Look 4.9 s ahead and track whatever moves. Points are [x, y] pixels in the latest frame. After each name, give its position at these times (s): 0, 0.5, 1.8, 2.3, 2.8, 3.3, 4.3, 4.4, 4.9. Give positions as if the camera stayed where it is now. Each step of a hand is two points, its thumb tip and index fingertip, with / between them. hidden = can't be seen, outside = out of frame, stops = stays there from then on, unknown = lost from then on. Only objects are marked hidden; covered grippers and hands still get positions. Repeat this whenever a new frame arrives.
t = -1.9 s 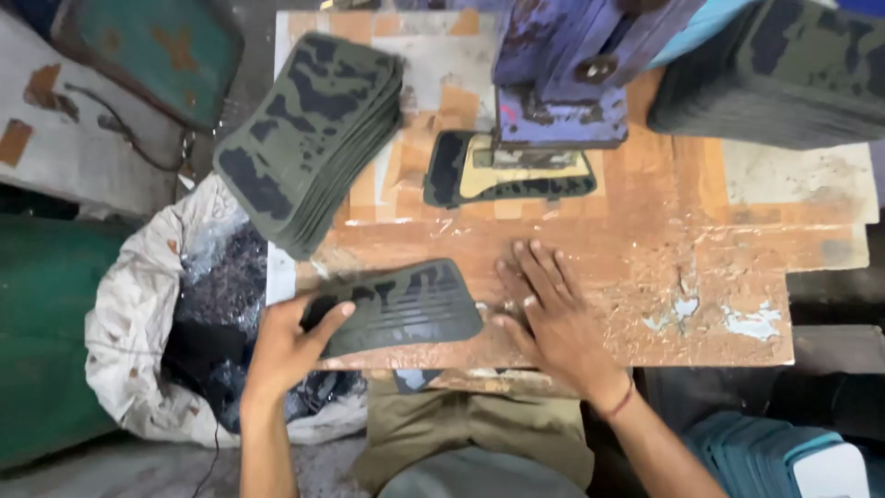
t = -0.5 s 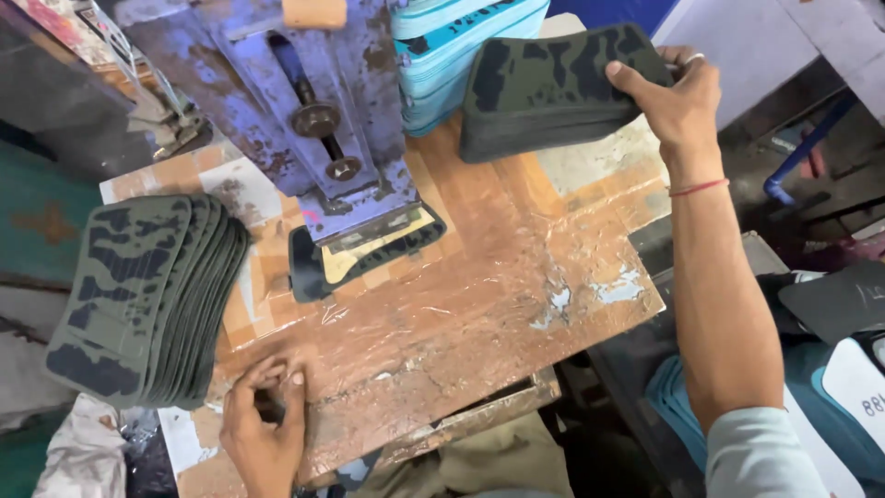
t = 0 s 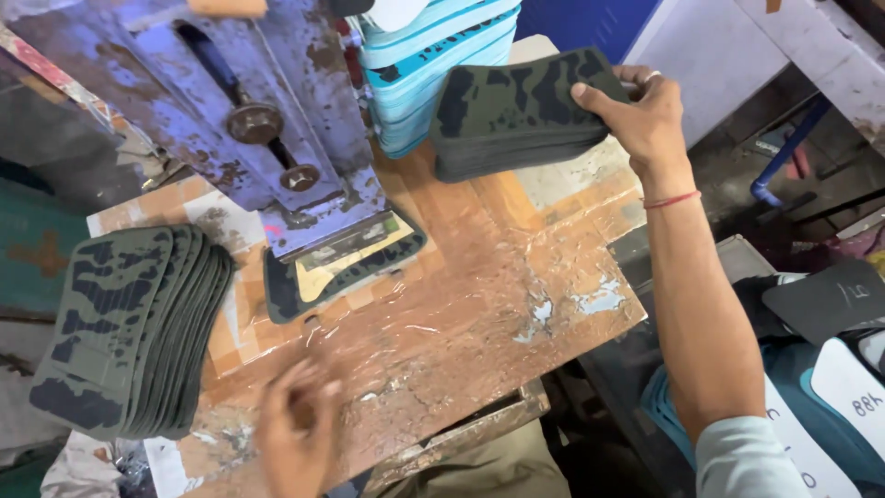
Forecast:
stack of green camouflage pieces: [526, 100] [538, 127] [546, 332] [452, 404] outside [415, 422] [566, 223] [559, 222] [493, 266]
green camouflage piece: [346, 270] [346, 270] [346, 270] [346, 270] [346, 270] [346, 270] [364, 259] [359, 273] [364, 390]
green camouflage piece: hidden hidden hidden hidden hidden [458, 399] [583, 196] [576, 196] [577, 189]
left hand: [333, 386]/[306, 363] [488, 161]/[415, 136] [459, 297]/[501, 268] [442, 393]/[388, 321] [373, 483]/[369, 351] [396, 409]/[358, 341] [318, 286]/[303, 302] [326, 312]/[309, 336] [318, 410]/[305, 389]
right hand: [582, 88]/[601, 77] [601, 81]/[622, 82] [644, 314]/[607, 280] [548, 351]/[571, 272] [559, 470]/[460, 379] [586, 376]/[517, 320] [638, 226]/[639, 208] [634, 230]/[641, 211] [568, 229]/[580, 195]

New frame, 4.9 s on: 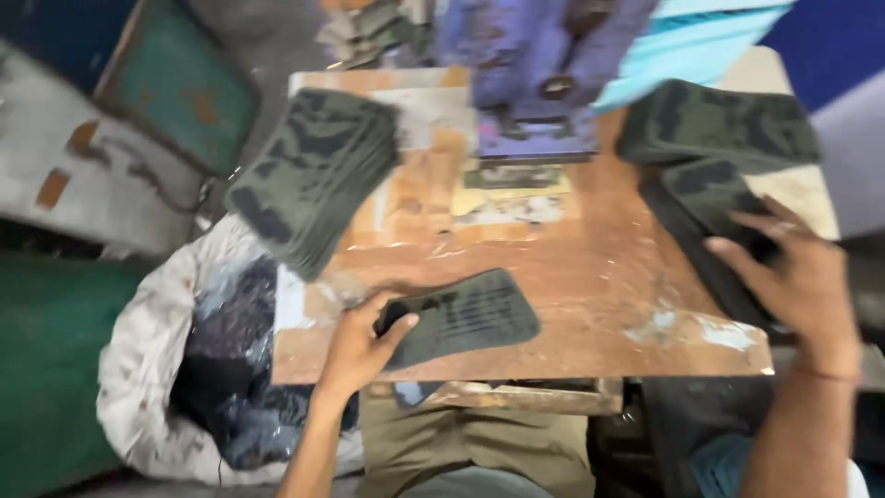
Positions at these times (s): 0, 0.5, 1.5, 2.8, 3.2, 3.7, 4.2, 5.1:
green camouflage piece: [456, 318] [309, 139] [337, 144] [320, 160] [320, 160] [320, 160] [320, 160] hidden
green camouflage piece: [733, 214] [530, 282] [508, 193] [508, 193] [508, 193] [392, 284] [390, 304] [305, 178]
green camouflage piece: hidden [751, 224] [751, 224] [553, 292] [546, 292] [540, 275] [501, 201] [502, 198]
green camouflage piece: hidden hidden hidden [759, 236] [759, 236] [759, 236] [759, 236] [740, 223]
left hand: [412, 318]/[404, 297] [262, 154]/[229, 114] [355, 192]/[323, 104] [414, 286]/[403, 259] [435, 200]/[417, 189] [333, 306]/[321, 315] [349, 311]/[346, 322] [261, 220]/[250, 206]
right hand: [716, 247]/[743, 219] [501, 353]/[512, 304] [474, 301]/[477, 249] [532, 328]/[543, 303] [516, 325]/[525, 301] [490, 371]/[501, 303] [443, 280]/[456, 223] [697, 253]/[749, 212]

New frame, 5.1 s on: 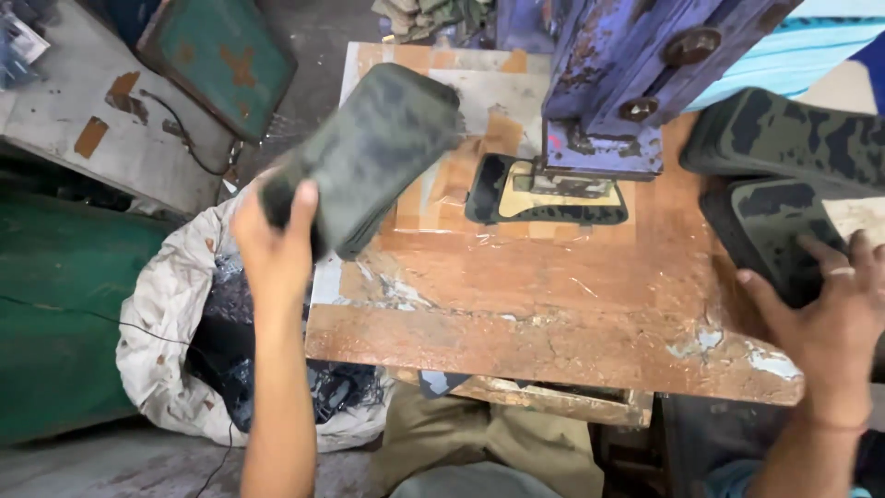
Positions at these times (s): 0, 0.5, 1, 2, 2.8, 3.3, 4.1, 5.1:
green camouflage piece: [362, 149] [377, 134] [377, 134] [377, 134] [377, 134] hidden hidden hidden
green camouflage piece: [545, 198] [545, 198] [545, 198] [434, 296] [425, 296] [370, 136] stops
green camouflage piece: [799, 249] [714, 271] [589, 290] [557, 194] [550, 199] [550, 199] [550, 199] [426, 297]
green camouflage piece: hidden [815, 266] [815, 266] [815, 266] [815, 266] [816, 248] [581, 301] [550, 199]
left hand: [311, 188]/[300, 172] [379, 253]/[362, 236] [458, 223]/[439, 190] [390, 301]/[372, 315] [379, 299]/[375, 286] [300, 156]/[238, 113] [485, 198]/[465, 183] [383, 300]/[370, 314]
right hand: [748, 274]/[811, 239] [705, 314]/[721, 282] [563, 327]/[579, 303] [496, 273]/[512, 214] [568, 349]/[585, 311] [794, 270]/[808, 259] [562, 325]/[573, 314] [485, 275]/[506, 219]

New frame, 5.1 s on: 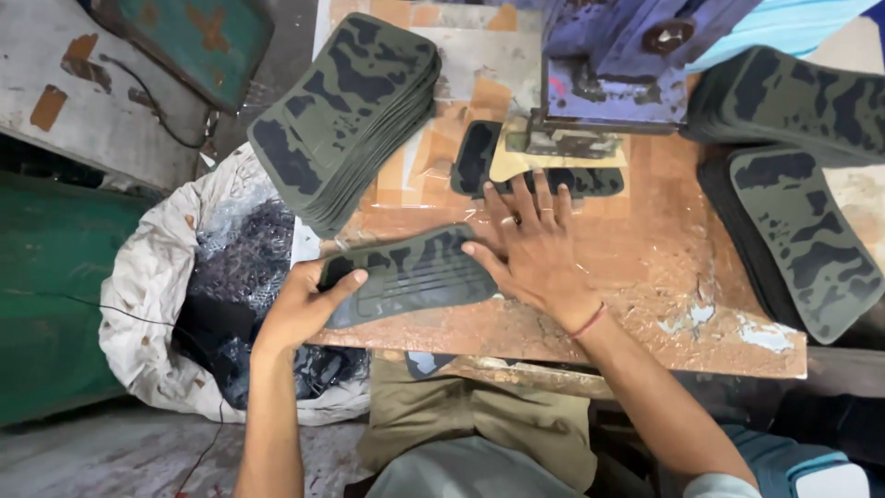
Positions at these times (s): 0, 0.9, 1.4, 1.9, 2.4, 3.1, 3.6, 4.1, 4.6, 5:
green camouflage piece: [408, 275] [339, 141] [326, 89] [335, 98] [335, 98] [335, 98] [335, 98] [335, 98] hidden hidden
green camouflage piece: [538, 169] [533, 170] [533, 170] [533, 170] [553, 168] [405, 290] [398, 295] [373, 259] [318, 108] [318, 108]
green camouflage piece: [806, 239] [806, 239] [698, 232] [569, 268] [569, 259] [543, 166] [528, 166] stops
green camouflage piece: hidden hidden [809, 235] [809, 235] [809, 235] [809, 235] [809, 235] [809, 235] [805, 212] [566, 275]
left hand: [363, 280]/[350, 295] [273, 185]/[273, 185] [279, 112]/[226, 58] [429, 218]/[401, 167] [484, 170]/[464, 181] [362, 274]/[356, 285] [355, 282]/[351, 281] [315, 260]/[317, 249] [249, 130]/[179, 75] [425, 264]/[414, 232]
right hand: [470, 251]/[491, 191] [696, 260]/[748, 226] [708, 265]/[731, 238] [538, 306]/[554, 278] [499, 342]/[520, 289] [480, 251]/[494, 193] [514, 315]/[522, 262] [654, 273]/[704, 224] [806, 248]/[814, 240] [541, 310]/[553, 292]

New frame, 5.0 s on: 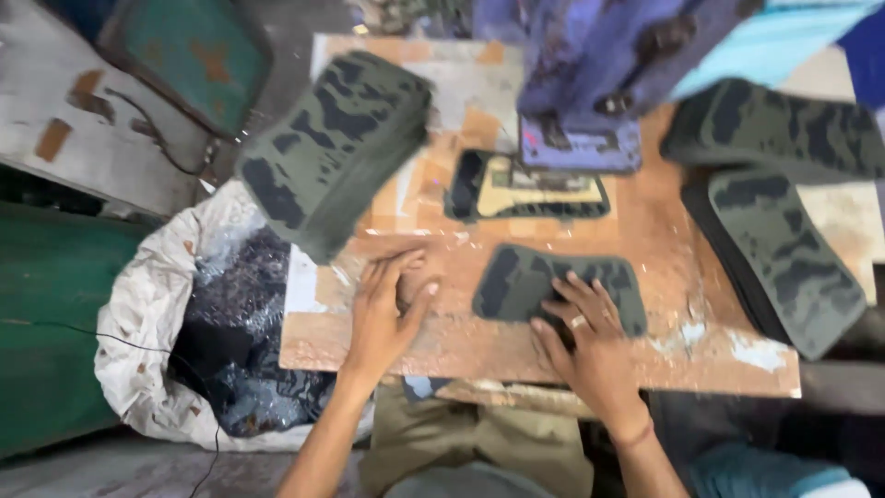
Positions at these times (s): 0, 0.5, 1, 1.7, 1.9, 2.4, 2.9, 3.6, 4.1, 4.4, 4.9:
green camouflage piece: [526, 195] [538, 181] [391, 292] [392, 285] [387, 286] [392, 277] [302, 141] stops
green camouflage piece: [559, 289] [565, 283] [548, 238] [515, 186] [515, 186] [515, 186] [515, 186] [515, 186] [502, 228] [374, 293] [373, 290]
green camouflage piece: [788, 256] [788, 256] [788, 256] [788, 256] [788, 256] [788, 256] [778, 213] [564, 296] [554, 293] [549, 287] [549, 287]
left hand: [423, 280]/[411, 249] [474, 166]/[449, 180] [321, 305]/[317, 309] [347, 291]/[338, 305] [344, 291]/[330, 309] [348, 287]/[341, 298] [249, 125]/[202, 79] [436, 238]/[412, 194] [446, 232]/[427, 239] [315, 295]/[322, 281] [317, 294]/[326, 280]
right hand: [538, 323]/[549, 305] [539, 317]/[548, 300] [494, 340]/[507, 270] [485, 299]/[495, 243] [502, 331]/[509, 284] [627, 292]/[679, 248] [792, 247]/[803, 233] [545, 324]/[556, 306] [539, 321]/[546, 303] [619, 342]/[625, 339] [649, 375]/[633, 348]

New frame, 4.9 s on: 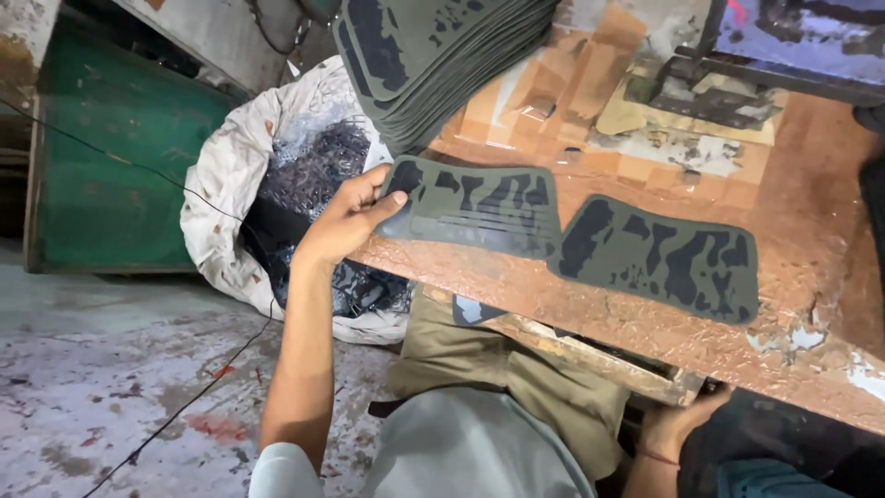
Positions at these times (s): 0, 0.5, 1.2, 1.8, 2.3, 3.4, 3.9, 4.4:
green camouflage piece: [467, 208] [467, 207] [470, 204] [467, 204] [466, 204] outside stops
green camouflage piece: [655, 259] [655, 259] [655, 259] [655, 259] [647, 252] [665, 134] [658, 140] [658, 140]
left hand: [406, 199]/[418, 186] [402, 199]/[415, 180] [404, 195]/[417, 176] [403, 195]/[414, 179] [400, 196]/[411, 177] [469, 161]/[461, 128] [401, 266]/[383, 228] [406, 281]/[403, 262]
right hand: [733, 384]/[720, 351] [741, 365]/[722, 333] [743, 366]/[724, 339] [789, 347]/[769, 351] [748, 297]/[755, 301] [575, 202]/[606, 140] [836, 430]/[838, 440] [759, 391]/[778, 380]

